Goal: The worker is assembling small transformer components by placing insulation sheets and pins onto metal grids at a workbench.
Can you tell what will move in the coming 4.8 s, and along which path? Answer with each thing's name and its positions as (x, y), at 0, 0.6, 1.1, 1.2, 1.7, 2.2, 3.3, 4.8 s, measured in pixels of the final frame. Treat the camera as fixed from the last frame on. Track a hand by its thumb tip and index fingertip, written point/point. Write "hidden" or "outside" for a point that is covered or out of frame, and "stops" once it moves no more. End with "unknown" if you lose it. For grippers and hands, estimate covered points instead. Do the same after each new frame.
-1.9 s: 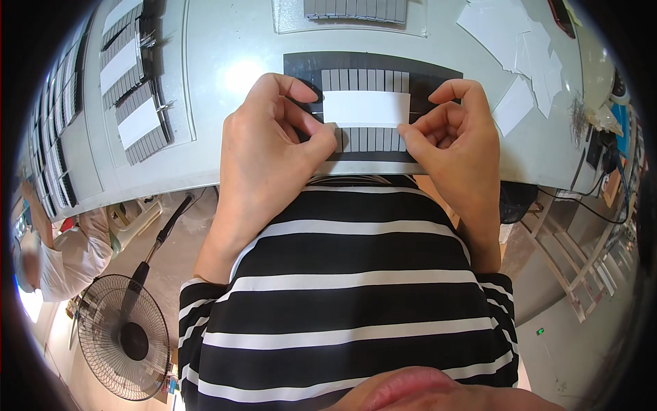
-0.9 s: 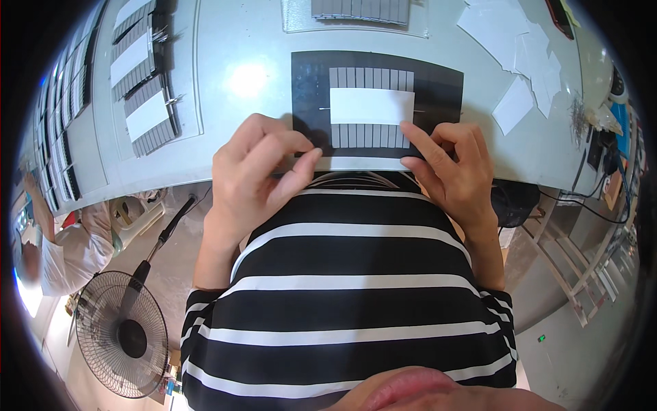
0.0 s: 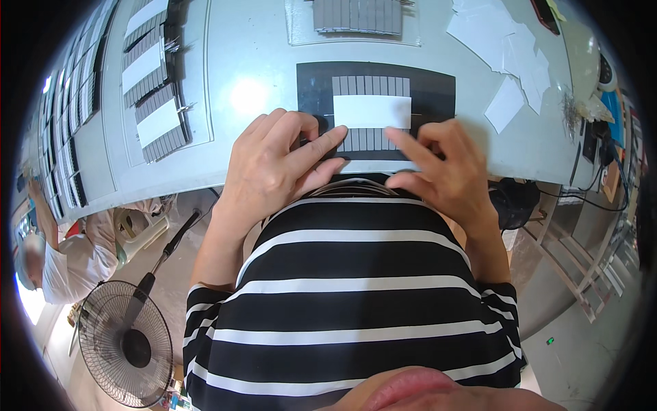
gray ribbed grid with white insulation sheet: (372, 112) (364, 116) (360, 110) (361, 105) (369, 107) (361, 105) (362, 126) (361, 91)
left hand: (335, 161)/(340, 132) (319, 158)/(332, 135) (316, 157)/(330, 129) (317, 154)/(331, 124) (352, 157)/(357, 128) (346, 156)/(351, 128) (330, 168)/(340, 146) (325, 130)/(338, 105)
right hand: (387, 184)/(386, 135) (407, 188)/(404, 135) (408, 187)/(402, 127) (409, 187)/(407, 120) (395, 177)/(393, 121) (390, 174)/(388, 121) (396, 196)/(393, 143) (430, 112)/(434, 110)

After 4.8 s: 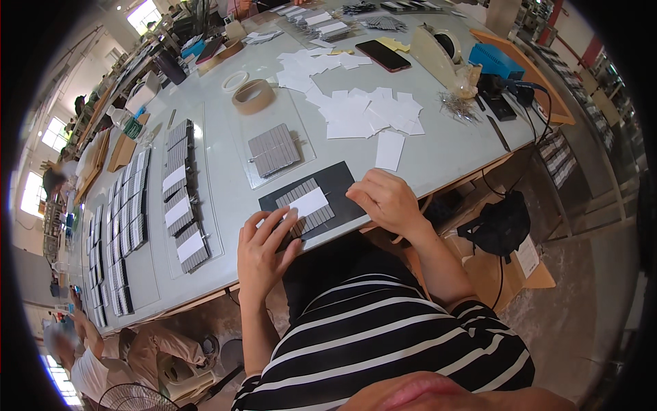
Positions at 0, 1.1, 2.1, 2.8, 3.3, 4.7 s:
gray ribbed grid with white insulation sheet: (306, 206) (301, 202) (298, 205) (298, 208) (304, 216) (308, 220)
flat dark metal blade: (498, 134) (497, 129) (499, 147) (356, 242) (353, 253) (341, 252)
left hand: (297, 241)/(295, 219) (308, 245)/(299, 220) (315, 247)/(303, 218) (313, 249)/(310, 220) (316, 255)/(312, 223) (315, 259)/(321, 234)
right hand: (351, 194)/(357, 192) (504, 139)/(515, 153) (502, 158)/(502, 163) (365, 256)/(367, 248) (363, 266)/(363, 258) (352, 263)/(352, 259)

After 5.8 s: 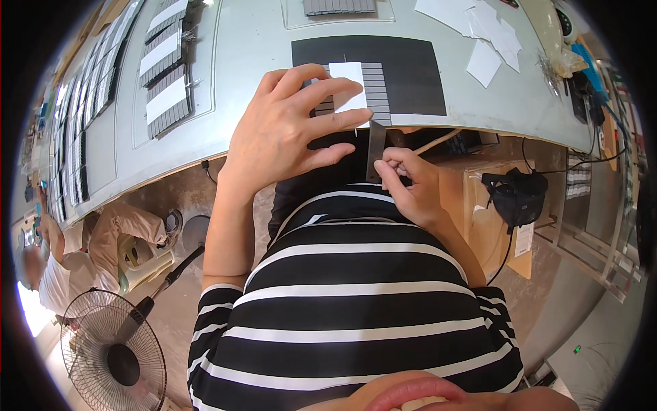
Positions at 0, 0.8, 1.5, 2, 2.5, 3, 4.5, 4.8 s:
gray ribbed grid with white insulation sheet: (350, 94) (348, 91) (351, 93) (350, 90) (350, 93) (349, 99) (357, 78) (338, 70)
flat dark metal blade: (376, 151) (557, 125) (567, 132) stops
left hand: (338, 144)/(362, 118) (329, 145)/(349, 117) (342, 144)/(365, 115) (343, 141)/(369, 112) (344, 147)/(365, 118) (344, 150)/(363, 122) (369, 144)/(372, 79) (347, 130)/(351, 78)
right hand: (376, 167)/(378, 160) (561, 130)/(562, 131) (376, 131)/(385, 121) (381, 131)/(380, 120) (377, 140)/(373, 131) (363, 168)/(364, 165) (431, 134)/(421, 145) (421, 129)/(411, 135)

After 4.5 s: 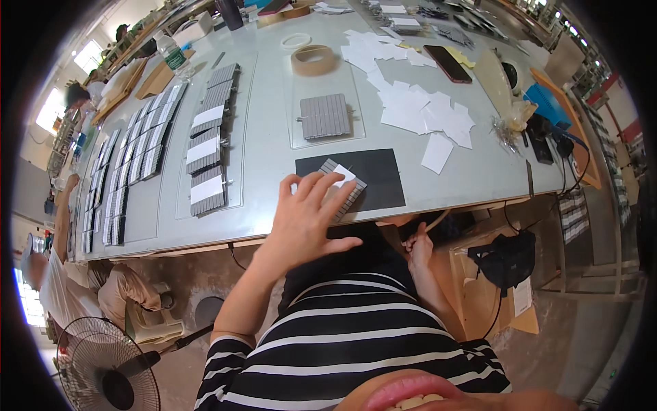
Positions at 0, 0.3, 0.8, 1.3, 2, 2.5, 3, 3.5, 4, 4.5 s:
gray ribbed grid with white insulation sheet: (338, 186) (328, 180) (320, 216) (208, 192) stops
left hand: (355, 235)/(352, 184) (339, 226)/(339, 185) (326, 231)/(334, 217) (216, 195)/(219, 180) (217, 196)/(218, 180) (235, 198)/(234, 192) (316, 182)/(307, 181) (350, 177)/(342, 174) (346, 193)/(342, 188) (348, 189)/(345, 181)
right hand: (420, 223)/(413, 235) (411, 220)/(403, 227) (409, 222)/(400, 231) (409, 219)/(400, 228) (406, 224)/(398, 232) (393, 236)/(388, 233) (376, 274)/(370, 270) (363, 173)/(370, 167) (364, 190)/(363, 184) (365, 182)/(364, 174)

